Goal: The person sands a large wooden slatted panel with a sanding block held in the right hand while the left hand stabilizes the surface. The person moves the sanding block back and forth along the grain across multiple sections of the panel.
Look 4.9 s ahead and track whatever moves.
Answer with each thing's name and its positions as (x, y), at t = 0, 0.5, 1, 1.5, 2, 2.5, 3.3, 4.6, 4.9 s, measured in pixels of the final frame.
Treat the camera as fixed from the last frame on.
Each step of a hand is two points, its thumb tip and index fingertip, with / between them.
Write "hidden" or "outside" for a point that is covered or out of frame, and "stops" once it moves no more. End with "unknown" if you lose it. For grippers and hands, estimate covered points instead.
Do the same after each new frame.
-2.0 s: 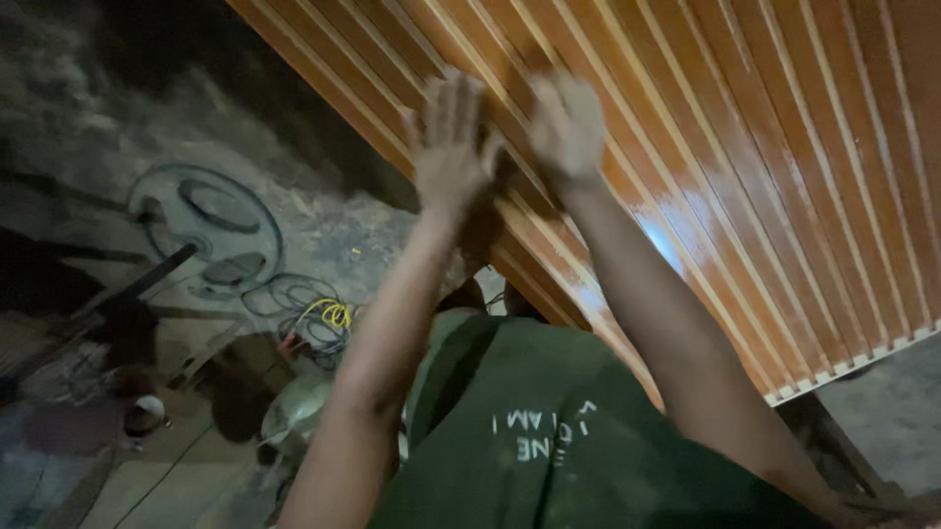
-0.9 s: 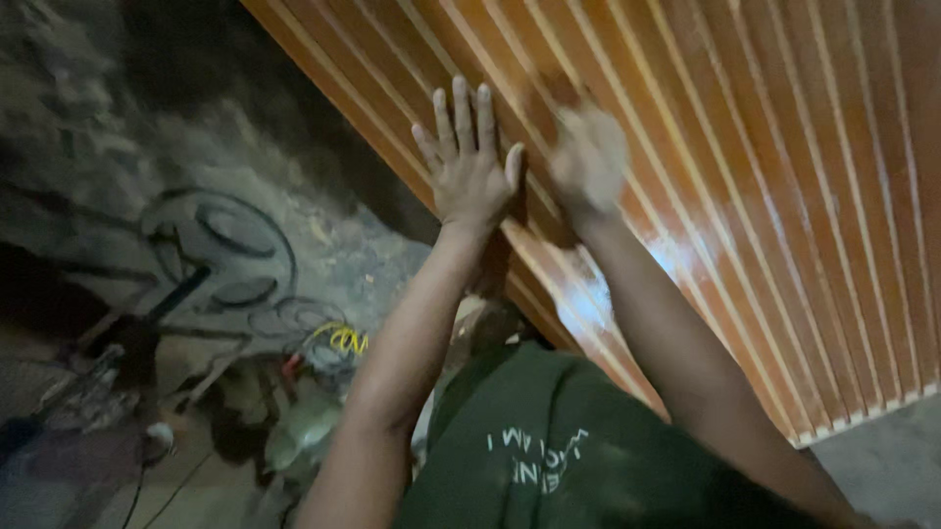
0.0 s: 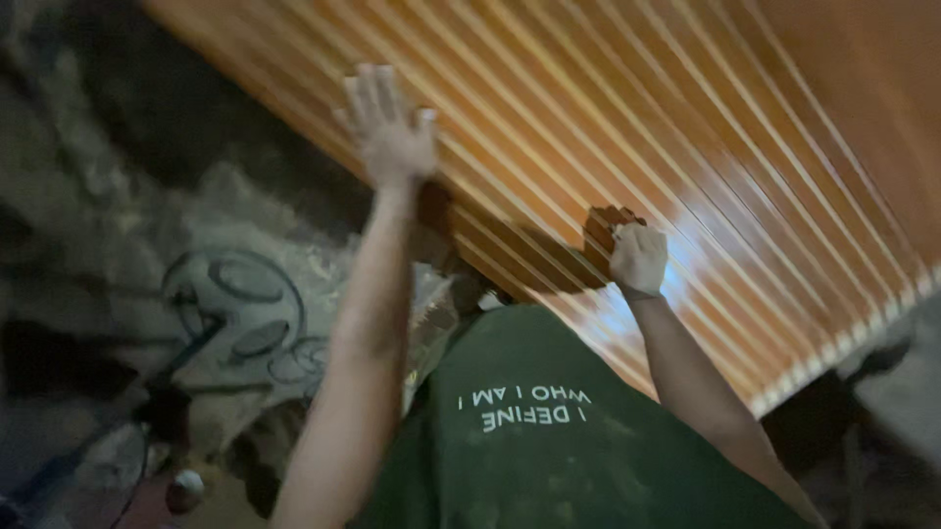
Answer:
small sanding block: (619, 232) (594, 260) (568, 290) (417, 320) (337, 300) (308, 240) (302, 50) hidden hidden
left hand: (426, 111)/(380, 73) (515, 266)/(494, 228) (543, 314)/(532, 282) (422, 330)/(431, 322) (353, 317)/(350, 329) (332, 256)/(335, 253) (275, 100)/(283, 121) (201, 17)/(200, 30) (201, 9)/(195, 22)
right hand: (618, 231)/(618, 230) (685, 309)/(688, 304) (562, 295)/(562, 285) (414, 319)/(419, 300) (335, 299)/(335, 294) (308, 236)/(311, 232) (297, 50)/(299, 45) (307, 84)/(283, 57) outside

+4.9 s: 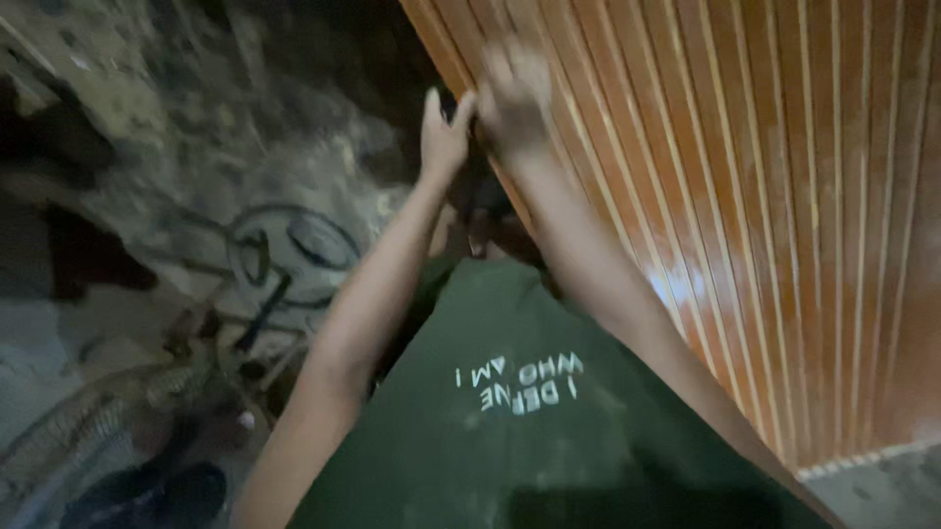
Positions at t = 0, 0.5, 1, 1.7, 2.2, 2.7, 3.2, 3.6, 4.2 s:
left hand: (474, 94)/(445, 80) (477, 101)/(439, 89) (476, 97)/(448, 80) (460, 118)/(437, 99) (470, 112)/(432, 86) (473, 111)/(445, 90) (473, 112)/(463, 98) (437, 92)/(448, 92) (440, 90)/(447, 99)
right hand: (496, 80)/(494, 53) (514, 138)/(517, 110) (538, 170)/(534, 155) (517, 145)/(516, 129) (529, 161)/(531, 151) (540, 180)/(538, 166) (557, 205)/(553, 197) unknown

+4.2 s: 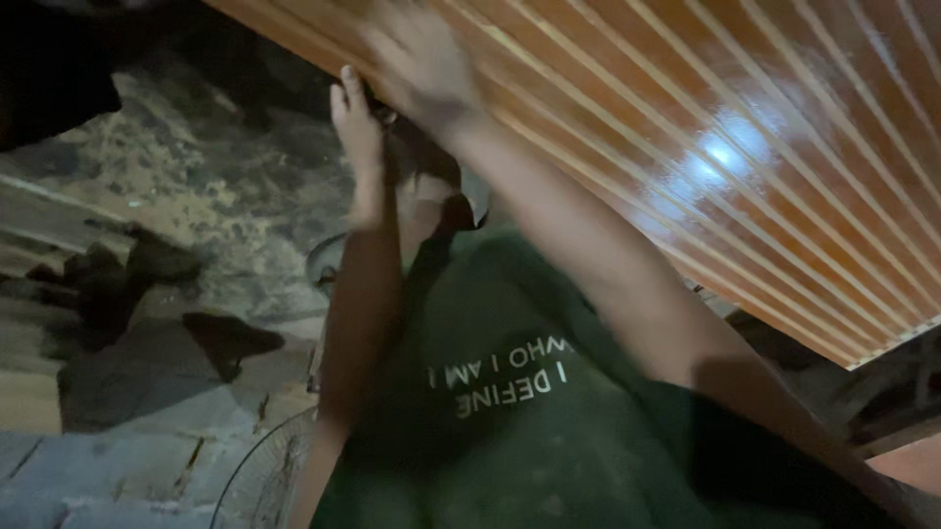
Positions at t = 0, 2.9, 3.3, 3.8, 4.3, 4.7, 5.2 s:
left hand: (348, 67)/(366, 69) (371, 85)/(367, 81) (347, 78)/(364, 75) (334, 77)/(306, 72) (458, 94)/(414, 67) (465, 89)/(412, 63) (457, 87)/(395, 71)

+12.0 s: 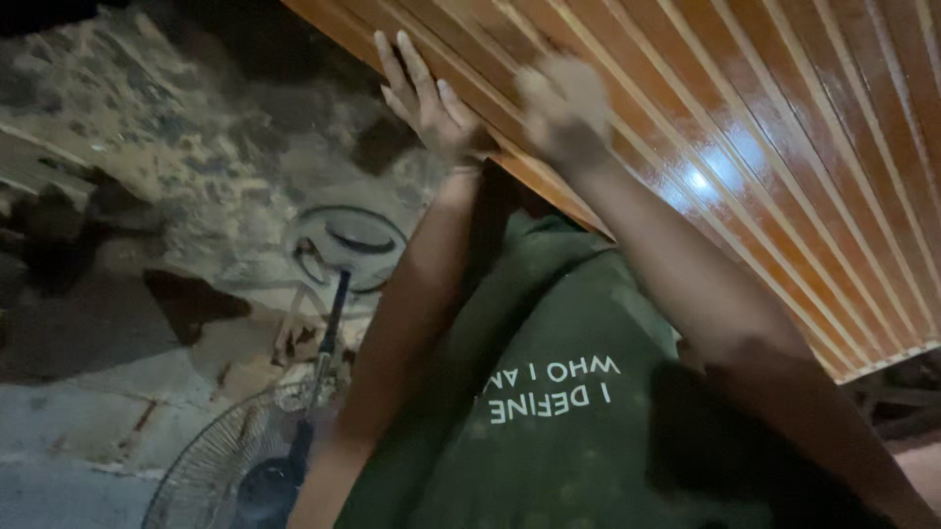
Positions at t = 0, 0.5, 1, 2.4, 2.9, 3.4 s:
left hand: (440, 80)/(402, 34) (436, 78)/(398, 33) (438, 78)/(395, 32) (540, 133)/(554, 89) (489, 72)/(471, 11) (520, 109)/(520, 57)
right hand: (519, 78)/(512, 69) (478, 41)/(473, 36) (416, 20)/outside (602, 100)/(609, 94) (611, 94)/(617, 84) (604, 91)/(615, 80)

